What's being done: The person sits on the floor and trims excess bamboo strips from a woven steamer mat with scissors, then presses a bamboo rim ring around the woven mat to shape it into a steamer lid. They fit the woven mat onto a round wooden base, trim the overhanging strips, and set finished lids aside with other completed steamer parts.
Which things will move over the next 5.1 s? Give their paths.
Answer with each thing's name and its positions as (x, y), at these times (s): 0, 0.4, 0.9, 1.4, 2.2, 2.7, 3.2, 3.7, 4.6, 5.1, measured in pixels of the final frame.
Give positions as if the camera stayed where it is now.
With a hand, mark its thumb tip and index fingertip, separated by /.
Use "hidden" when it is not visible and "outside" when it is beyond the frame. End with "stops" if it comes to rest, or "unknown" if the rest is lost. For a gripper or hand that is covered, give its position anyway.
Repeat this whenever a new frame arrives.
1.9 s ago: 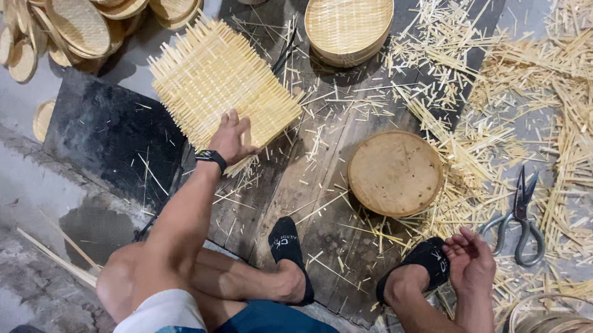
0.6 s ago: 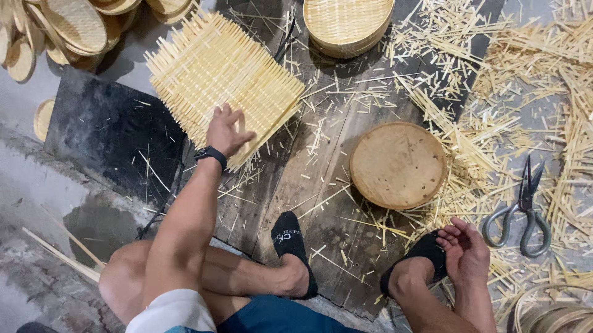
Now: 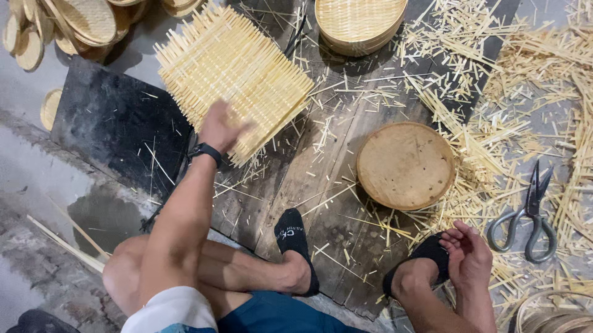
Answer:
square woven bamboo mat: (234, 79) (237, 80) (241, 79) (209, 58) (402, 168) (400, 167) (395, 156) (401, 156) (407, 168) (407, 168)
left hand: (250, 123)/(223, 101) (207, 117)/(203, 120) (217, 109)/(215, 107) (148, 61)/(149, 66) (360, 150)/(348, 135) (362, 156)/(347, 130) (362, 200)/(392, 174) (381, 204)/(408, 167) (503, 241)/(523, 210) (506, 226)/(516, 201)
right hand: (475, 229)/(458, 224) (474, 227)/(458, 223) (473, 230)/(457, 224) (471, 229)/(456, 225) (439, 191)/(445, 186) (440, 190)/(445, 184) (476, 215)/(488, 212) outside outside outside

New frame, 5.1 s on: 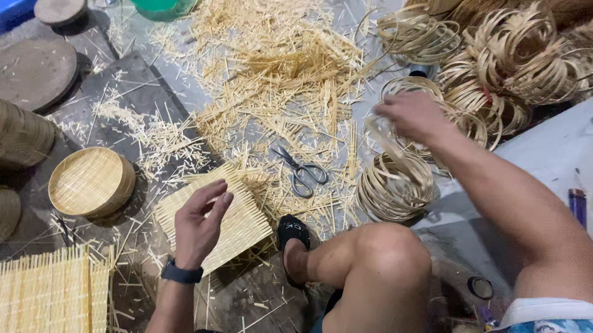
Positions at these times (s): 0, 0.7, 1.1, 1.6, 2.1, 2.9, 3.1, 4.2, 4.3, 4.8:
thin bamboo rim ring: (391, 153) (319, 193) (250, 232) (178, 196) (206, 219) (213, 219) (213, 223) (224, 219) stops
left hand: (228, 196)/(226, 183) (199, 175)/(205, 165) (140, 186)/(173, 224) (94, 223)/(121, 216) (141, 224)/(149, 237) (155, 228)/(165, 243) (156, 229)/(167, 240) (186, 231)/(182, 228) (189, 235)/(183, 229) (189, 240)/(184, 238)
right hand: (397, 118)/(375, 111) (270, 137)/(268, 145) (177, 214)/(179, 205) (220, 142)/(214, 161) (236, 164)/(229, 182) (245, 167)/(248, 183) (238, 174)/(241, 191) (249, 195)/(246, 187) (249, 196)/(246, 187) (247, 198)/(247, 192)

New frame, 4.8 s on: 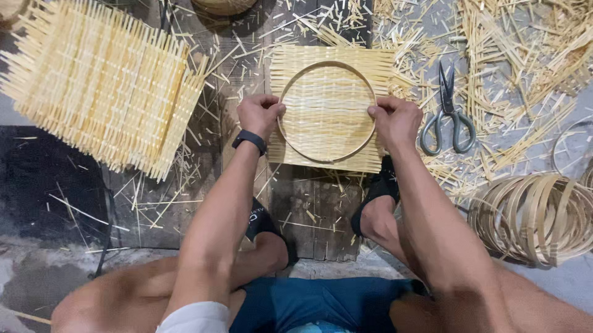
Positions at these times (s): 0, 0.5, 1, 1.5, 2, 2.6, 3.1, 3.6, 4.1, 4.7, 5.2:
square woven bamboo mat: (329, 108) (329, 108) (329, 108) (340, 107) (330, 117) (324, 115) (317, 135) (318, 131) (320, 125) (325, 129) (324, 128)
large metal scissors: (447, 112) (447, 112) (447, 112) (447, 112) (447, 112) (447, 112) (443, 114) (463, 185) (483, 73) (423, 111) (398, 138)
thin bamboo rim ring: (327, 112) (328, 113) (329, 112) (338, 112) (329, 116) (324, 115) (317, 134) (318, 131) (320, 125) (324, 124) (324, 124)
left hand: (281, 106)/(277, 100) (283, 106)/(279, 100) (285, 106)/(281, 102) (329, 64)/(330, 60) (326, 67)/(327, 66) (329, 88)/(320, 74) (291, 163)/(299, 152) (335, 152)/(325, 106) (336, 139)/(325, 96) (330, 148)/(335, 107) (347, 140)/(327, 98)
right hand: (372, 109)/(377, 101) (373, 108)/(378, 102) (374, 109)/(379, 104) (301, 162)/(305, 126) (336, 85)/(341, 66) (426, 46)/(433, 68) (434, 136)/(453, 127) (450, 193)/(450, 185) (462, 79)/(468, 99) (398, 136)/(401, 139) (387, 156)/(405, 161)

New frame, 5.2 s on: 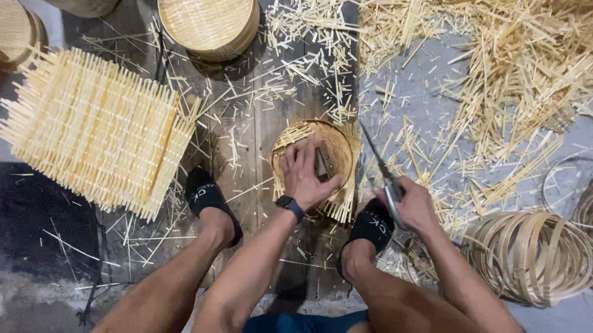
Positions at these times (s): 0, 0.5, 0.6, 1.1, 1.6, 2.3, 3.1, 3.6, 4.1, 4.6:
round wooden base: (314, 162) (321, 165) (323, 165) (325, 167) (325, 168) stops
large metal scissors: (385, 176) (382, 167) (374, 162) (377, 154) (377, 151) (377, 151) (382, 153) (378, 151) (377, 155) (382, 155)
thin bamboo rim ring: (313, 162) (320, 167) (322, 166) (323, 167) stops
left hand: (336, 178)/(315, 137) (350, 176)/(323, 139) (351, 176)/(325, 139) (344, 188)/(338, 144) (343, 185)/(325, 144) (322, 202)/(340, 180) (326, 186)/(339, 153) (320, 183)/(351, 168) (341, 185)/(338, 157) (331, 200)/(344, 176)
right hand: (375, 194)/(394, 198) (386, 182)/(406, 174) (382, 177)/(406, 167) (386, 163)/(404, 155) (389, 163)/(404, 152) (390, 154)/(399, 145) (388, 160)/(401, 151) (383, 160)/(400, 147) (381, 156)/(396, 144) (385, 153)/(399, 147)

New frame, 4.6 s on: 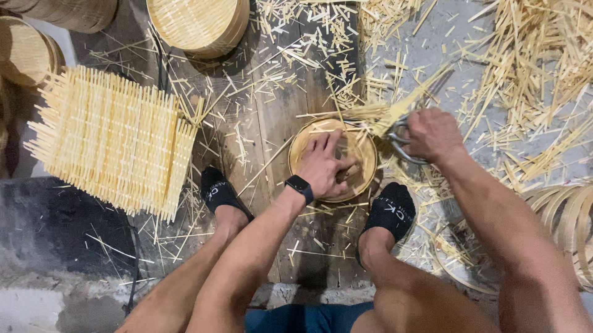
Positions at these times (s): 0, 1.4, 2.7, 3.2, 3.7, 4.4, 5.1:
square woven bamboo mat: (333, 159) (334, 160) (343, 155) (338, 149) (351, 133) (300, 144) outside
round wooden base: (334, 159) (331, 164) (340, 152) (338, 149) (366, 153) (426, 159) (441, 169)
large metal scissors: (397, 135) (468, 118) stops
thin bamboo rim ring: (333, 159) (334, 160) (343, 155) (338, 149) (351, 133) (300, 144) outside
left hand: (345, 188)/(356, 162) (327, 117)/(323, 114) (295, 146)/(299, 142) (310, 173)/(311, 169) (329, 153)/(324, 135) (325, 155)/(308, 133) (214, 50)/(219, 34)
right hand: (401, 133)/(416, 124) (424, 149)/(440, 140) (382, 165)/(378, 165) (379, 174)/(376, 175) (346, 173)/(388, 133) (443, 175)/(442, 148) (459, 184)/(461, 162)

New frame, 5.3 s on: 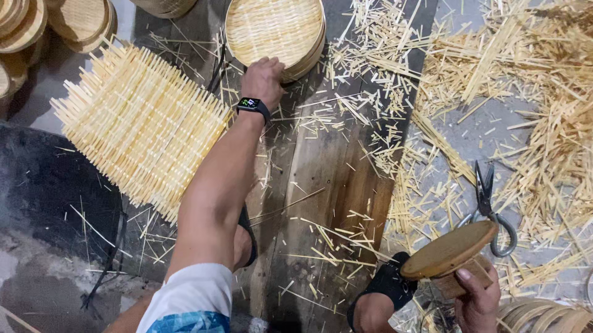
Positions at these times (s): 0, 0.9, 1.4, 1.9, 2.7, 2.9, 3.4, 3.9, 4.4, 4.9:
square woven bamboo mat: (144, 125) (144, 125) (144, 125) (145, 126) (355, 203) (355, 200) (350, 195) (351, 202) stops
round wooden base: (450, 254) (355, 194) (352, 191) (352, 191) hidden hidden hidden hidden hidden hidden
thin bamboo rim ring: hidden hidden hidden hidden hidden hidden hidden outside (555, 272) outside
left hand: (273, 79)/(283, 63) (314, 175)/(310, 162) (191, 150)/(178, 133) (198, 160)/(176, 141) (331, 250)/(341, 227) (308, 182)/(292, 166) (292, 182)/(285, 172) (266, 153)/(244, 137) (476, 308)/(495, 276) (392, 219)/(416, 269)
right hand: (465, 273)/(468, 256) (394, 212)/(385, 208) (403, 231)/(389, 229) (402, 234)/(389, 232) (392, 211)/(392, 204) (388, 210)/(391, 205) (423, 231)/(439, 223) outside (567, 329)/(555, 307) (406, 296)/(411, 289)

